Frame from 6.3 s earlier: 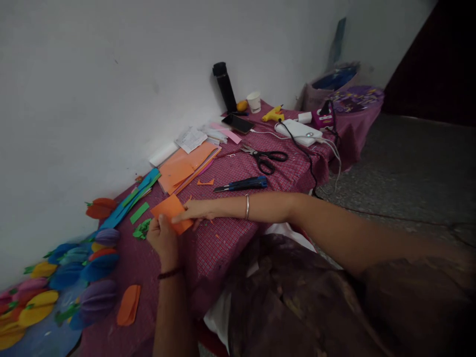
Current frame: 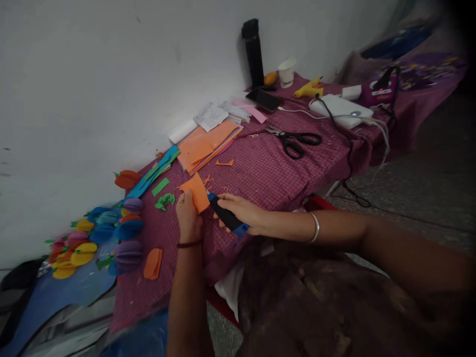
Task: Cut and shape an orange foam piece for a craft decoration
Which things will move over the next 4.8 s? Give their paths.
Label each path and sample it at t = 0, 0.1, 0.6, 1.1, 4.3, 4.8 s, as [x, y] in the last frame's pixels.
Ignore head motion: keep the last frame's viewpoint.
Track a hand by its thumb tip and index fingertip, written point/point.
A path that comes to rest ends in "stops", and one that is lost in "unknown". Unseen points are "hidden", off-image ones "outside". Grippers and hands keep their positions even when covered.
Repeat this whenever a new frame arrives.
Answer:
blue and black utility knife: [225, 215] [226, 212] [225, 211] [226, 208] [266, 167] [266, 167]
orange foam piece: hidden [197, 193] [199, 193] [200, 193] [196, 149] [196, 149]

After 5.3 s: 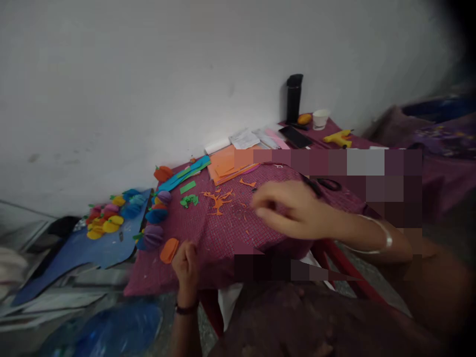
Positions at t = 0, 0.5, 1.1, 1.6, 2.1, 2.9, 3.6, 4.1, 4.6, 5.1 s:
orange foam piece: [225, 164] [225, 164] [225, 164] [226, 167] [226, 169] [229, 189] [230, 191] [232, 193] [228, 183] [229, 192]
left hand: [192, 242]/[198, 254] [179, 246]/[176, 241] [222, 178]/[226, 168] [226, 172]/[226, 169] [226, 172]/[223, 166] [224, 193]/[224, 193] [222, 196]/[218, 188] [235, 202]/[217, 180] [228, 199]/[213, 181] [229, 200]/[214, 181]

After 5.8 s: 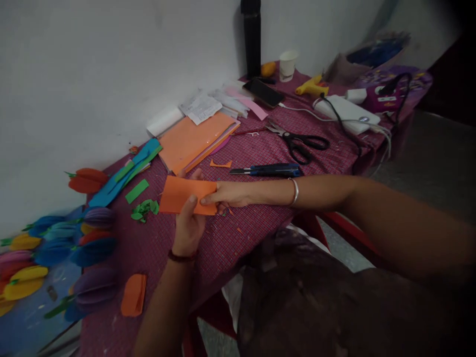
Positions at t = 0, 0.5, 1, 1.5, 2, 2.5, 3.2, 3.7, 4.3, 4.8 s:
orange foam piece: [188, 195] [171, 202] [204, 209] [201, 193] [200, 195] [196, 194] [203, 194] [199, 195] [192, 192] [191, 192]
left hand: [197, 196]/[187, 174] [161, 196]/[172, 183] [197, 207]/[217, 194] [208, 207]/[217, 188] [205, 200]/[211, 190] [180, 196]/[206, 183] [211, 210]/[216, 188] [203, 204]/[208, 185] [169, 192]/[194, 176] [172, 190]/[195, 176]
right hand: [198, 207]/[200, 201] [205, 180]/[204, 181] [202, 204]/[200, 198] [204, 183]/[192, 167] [207, 185]/[197, 182] [207, 189]/[200, 191] [208, 177]/[195, 169] [207, 186]/[193, 178] [211, 191]/[206, 194] [211, 197]/[203, 196]

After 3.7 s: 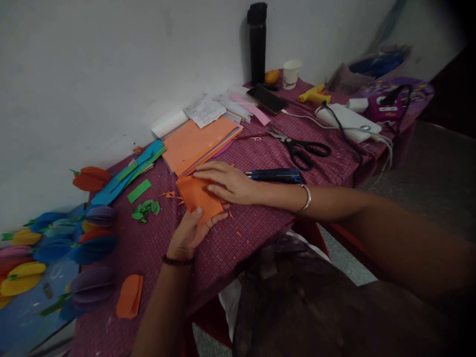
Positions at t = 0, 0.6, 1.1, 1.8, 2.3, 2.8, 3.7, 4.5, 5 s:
left hand: [202, 205]/[208, 186] [170, 192]/[195, 177] [173, 190]/[196, 178] [177, 190]/[204, 181] [185, 189]/[209, 183] [185, 188]/[207, 182] [184, 189]/[210, 190] [183, 188]/[210, 187] [184, 188]/[204, 183]
right hand: [207, 187]/[194, 180] [211, 192]/[206, 195] [211, 199]/[203, 197] [203, 212]/[192, 194] [204, 200]/[194, 194] [205, 205]/[197, 199] [202, 190]/[206, 201] [202, 194]/[207, 201] [205, 204]/[200, 203]

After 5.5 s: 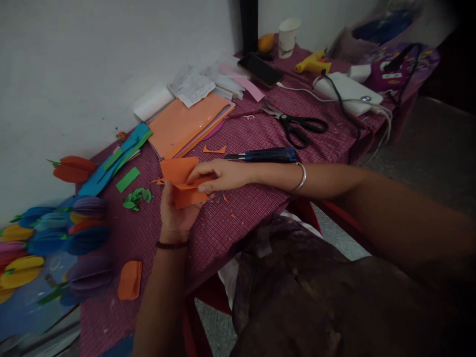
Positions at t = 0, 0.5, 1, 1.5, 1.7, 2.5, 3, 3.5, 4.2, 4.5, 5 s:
orange foam piece: [184, 181] [185, 182] [186, 183] [189, 184] [190, 183] [186, 185] [192, 183] [197, 174] [182, 169] [181, 170] [185, 171]
small stack of orange foam rectangles: hidden hidden hidden hidden hidden hidden [166, 178] [189, 199] stops
left hand: [170, 175]/[189, 165] [168, 175]/[191, 166] [170, 175]/[191, 165] [172, 177]/[190, 169] [188, 186]/[193, 173] [179, 179]/[190, 172] [181, 179]/[185, 173] [182, 191]/[152, 166] [187, 180]/[191, 188] [188, 182]/[192, 188] [179, 182]/[177, 191]
right hand: [197, 190]/[189, 186] [198, 188]/[193, 188] [198, 186]/[206, 187] [202, 189]/[204, 188] [202, 190]/[200, 186] [202, 184]/[186, 173] [197, 174]/[200, 171] [195, 176]/[197, 165] [196, 170]/[189, 155] [192, 166]/[202, 161] [196, 167]/[210, 166]

